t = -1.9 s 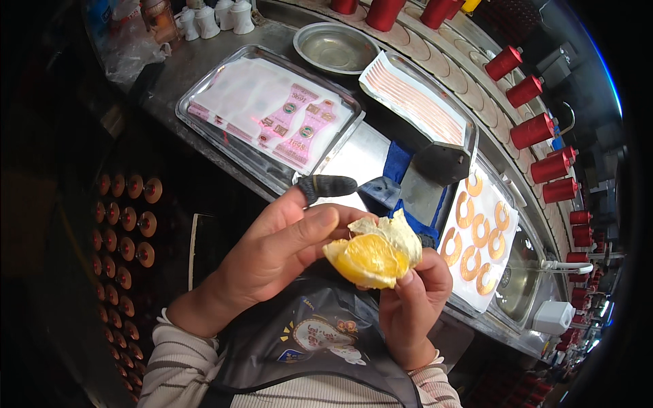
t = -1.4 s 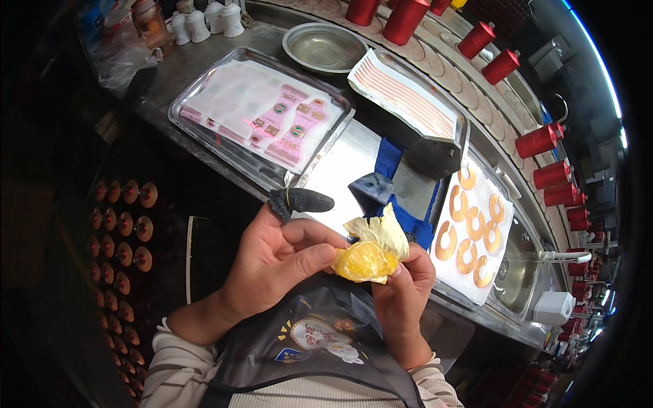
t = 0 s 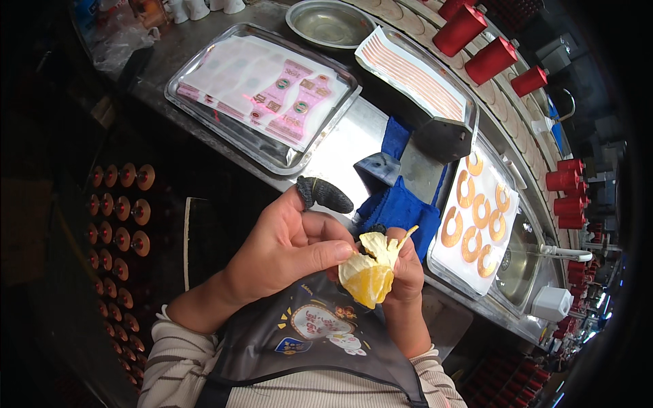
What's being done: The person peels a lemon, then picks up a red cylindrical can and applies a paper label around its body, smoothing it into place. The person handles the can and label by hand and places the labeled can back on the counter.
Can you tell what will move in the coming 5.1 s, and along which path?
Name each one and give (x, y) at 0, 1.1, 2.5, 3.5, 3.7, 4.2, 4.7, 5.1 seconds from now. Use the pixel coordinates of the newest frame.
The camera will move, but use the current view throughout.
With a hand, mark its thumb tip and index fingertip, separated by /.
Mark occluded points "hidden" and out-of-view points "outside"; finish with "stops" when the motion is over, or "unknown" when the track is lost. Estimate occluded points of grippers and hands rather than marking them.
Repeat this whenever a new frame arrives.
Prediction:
peeled yellow citrus fruit with rind: (371, 269) (368, 243) hidden (424, 386) (435, 396) (437, 353) (537, 384) (454, 350)
left hand: (346, 250)/(344, 197) (345, 229)/(343, 194) outside/(382, 374) outside/(386, 303) outside/(412, 326) (382, 367)/(417, 242) (313, 191)/(327, 164) (328, 173)/(343, 159)
right hand: (393, 261)/(381, 248) (396, 241)/(375, 224) outside (444, 389)/(427, 373) outside/(427, 387) (473, 341)/(441, 315) (532, 388)/(538, 382) (455, 364)/(455, 368)

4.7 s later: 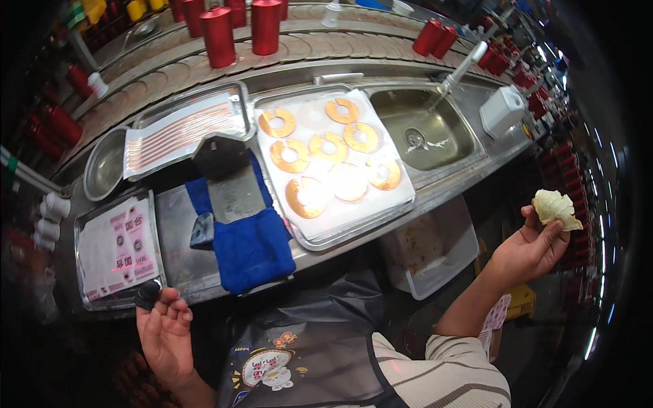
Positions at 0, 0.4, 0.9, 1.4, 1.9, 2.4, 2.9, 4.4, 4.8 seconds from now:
peeled yellow citrus fruit with rind: (556, 209) (465, 237) hidden hidden hidden hidden hidden hidden hidden
red cylindrical bottle: hidden hidden (86, 95) (86, 95) (86, 95) (86, 95) (86, 95) (137, 75) (50, 243)
red cylindrical bottle: hidden hidden (117, 76) (117, 76) (117, 76) (117, 76) (117, 76) (319, 35) (355, 29)
left hand: (148, 313)/(151, 284) (152, 291)/(156, 270) (176, 292)/(167, 280) (158, 253)/(156, 248) (155, 210)/(156, 211) (177, 259)/(167, 233) (201, 236)/(193, 226) (120, 53)/(99, 57) (36, 219)/(25, 236)
right hand: (554, 220)/(556, 205) (478, 245)/(483, 245) (474, 143)/(477, 138) (456, 102)/(452, 87) (471, 134)/(476, 125) (435, 189)/(431, 205) (241, 233)/(225, 213) (297, 16)/(315, 8) (349, 5)/outside

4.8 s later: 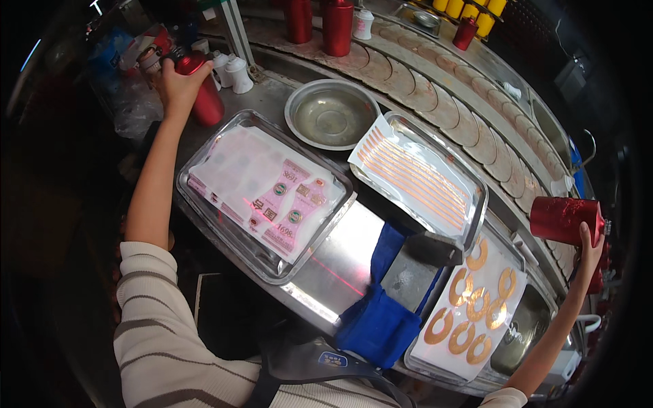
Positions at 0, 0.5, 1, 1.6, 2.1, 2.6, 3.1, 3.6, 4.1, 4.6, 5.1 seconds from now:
red cylindrical bottle: (564, 220) (401, 273) (384, 262) (331, 250) (316, 250) (329, 256) (345, 269) (364, 271) (373, 267) stops
gold ring-shaped label: (507, 283) (507, 283) (507, 283) (507, 283) (507, 283) (507, 283) (513, 290) (517, 297) (459, 360) (364, 377) (381, 298)
dark flat scraper: hidden hidden hidden (472, 380) (504, 346) (506, 308) (510, 310) (517, 314) (455, 384) (372, 406) (391, 334)
left hand: (210, 62)/(181, 60) (203, 72)/(179, 67) (331, 304)/(333, 219) (316, 312)/(365, 226) (320, 295)/(297, 227) (328, 296)/(310, 229) (341, 311)/(332, 239) (360, 312)/(354, 238) (312, 338)/(305, 293) (340, 349)/(339, 321) (353, 286)/(338, 254)
right hand: (585, 224)/(592, 217) (376, 319)/(441, 245) (349, 321)/(420, 248) (496, 351)/(496, 349) (516, 323)/(513, 322) (510, 289)/(522, 294) (521, 288)/(523, 292) (524, 295)/(527, 297) (477, 342)/(479, 329) (390, 363)/(409, 349) (410, 286)/(424, 266)

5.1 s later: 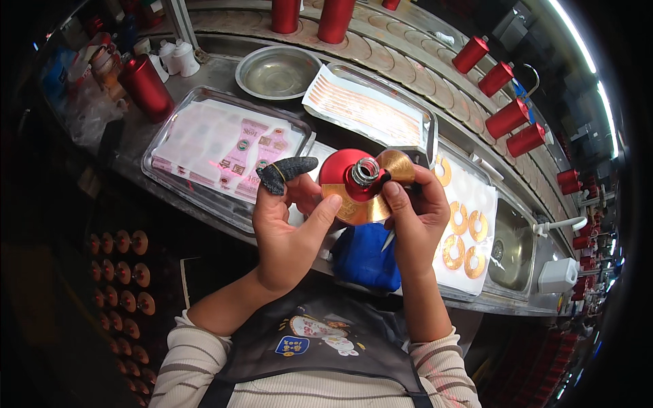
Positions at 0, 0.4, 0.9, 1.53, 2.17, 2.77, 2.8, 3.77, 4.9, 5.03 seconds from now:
red cylindrical bottle: (347, 182) (350, 188) (354, 192) (353, 191) (348, 194) (349, 195) (349, 195) (319, 187) (343, 192) (343, 198)
gold ring-shaped label: (367, 196) (362, 194) (356, 193) (356, 192) (358, 201) (357, 201) (357, 201) (337, 194) (351, 207) (353, 211)
left hand: (336, 202)/(315, 172) (350, 209)/(334, 154) (348, 204)/(338, 158) (340, 202)/(336, 155) (343, 211)/(337, 157) (343, 209)/(338, 157) (343, 210)/(337, 157) (299, 207)/(289, 162) (362, 232)/(330, 177) (364, 236)/(342, 170)
right hand: (389, 190)/(396, 170) (386, 200)/(391, 173) (385, 199)/(392, 169) (375, 199)/(384, 165) (377, 200)/(384, 172) (371, 205)/(379, 174) (370, 205)/(379, 174) (347, 204)/(363, 167) (372, 184)/(371, 169) (375, 188)/(374, 166)

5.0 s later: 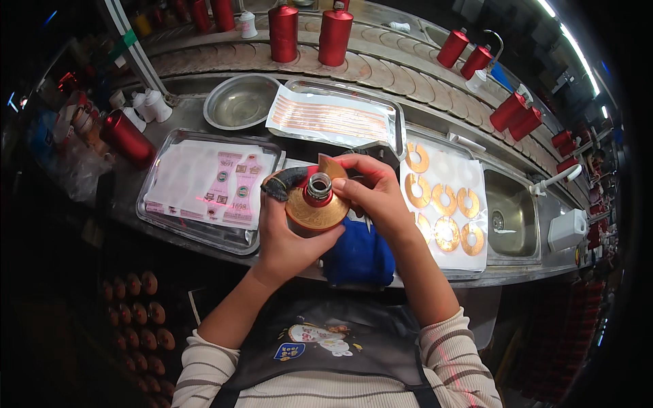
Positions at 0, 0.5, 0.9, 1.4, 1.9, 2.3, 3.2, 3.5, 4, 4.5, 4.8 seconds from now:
red cylindrical bottle: (315, 202) (308, 208) (306, 203) (306, 203) (304, 204) (305, 205) (307, 202) (307, 202) (325, 192) (331, 196) (335, 197)
gold ring-shaped label: (317, 206) (308, 210) (307, 207) (306, 206) (305, 205) (305, 206) (308, 204) (309, 204) (330, 192) (334, 194) (339, 194)
dark flat scraper: (362, 224) (362, 239) (360, 245) (358, 242) (356, 240) (355, 238) (370, 198) (373, 205) (305, 233) (325, 212) (329, 211)
left hand: (339, 231)/(302, 173) (319, 251)/(296, 173) (310, 254)/(301, 172) (298, 219)/(302, 173) (292, 214)/(299, 175) (293, 214)/(298, 173) (300, 210)/(304, 173) (303, 222)/(305, 172) (346, 229)/(304, 173) (355, 231)/(310, 172) (358, 233)/(307, 170)
right hand: (333, 181)/(330, 163) (334, 193)/(333, 181) (342, 199)/(346, 180) (320, 222)/(332, 186) (316, 216)/(331, 180) (345, 185)/(335, 178) (364, 179)/(373, 168) (370, 194)/(379, 178) (324, 250)/(302, 237) (337, 229)/(324, 213) (335, 231)/(328, 213)

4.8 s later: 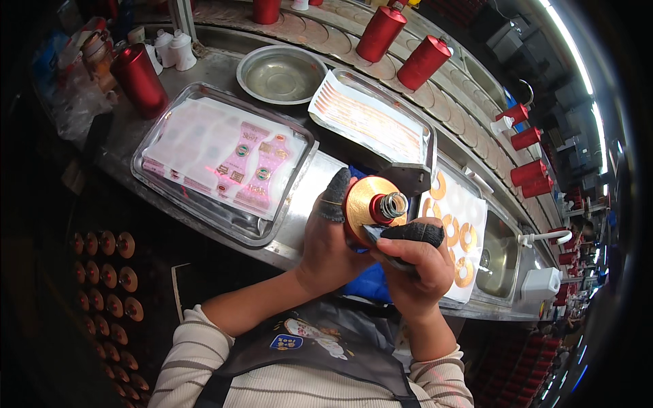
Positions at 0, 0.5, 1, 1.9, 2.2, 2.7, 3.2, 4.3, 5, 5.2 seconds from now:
red cylindrical bottle: (369, 212) (362, 211) (366, 213) (365, 221) (363, 220) (369, 216) (367, 206) (387, 241) stops
gold ring-shaped label: (374, 211) (369, 211) (372, 214) (367, 224) (370, 224) (374, 218) (372, 203) hidden hidden hidden
dark flat scraper: (377, 236) (374, 236) (367, 251) (415, 219) (386, 184) (407, 190) (377, 249) hidden (410, 297) (411, 295)
left hand: (381, 253)/(349, 177) (373, 261)/(361, 166) (375, 245)/(352, 190) (372, 256)/(365, 194) (371, 258)/(365, 180) (374, 256)/(368, 182) (380, 240)/(354, 185) (417, 227)/(377, 197) (258, 143)/(258, 136) (237, 143)/(237, 129)
right hand: (373, 253)/(381, 241) (369, 253)/(380, 242) (361, 269)/(359, 259) (410, 203)/(417, 197) (379, 171)/(384, 158) (403, 176)/(410, 168) (377, 271)/(373, 259) (390, 275)/(411, 233) (405, 267)/(410, 239) (407, 265)/(410, 238)

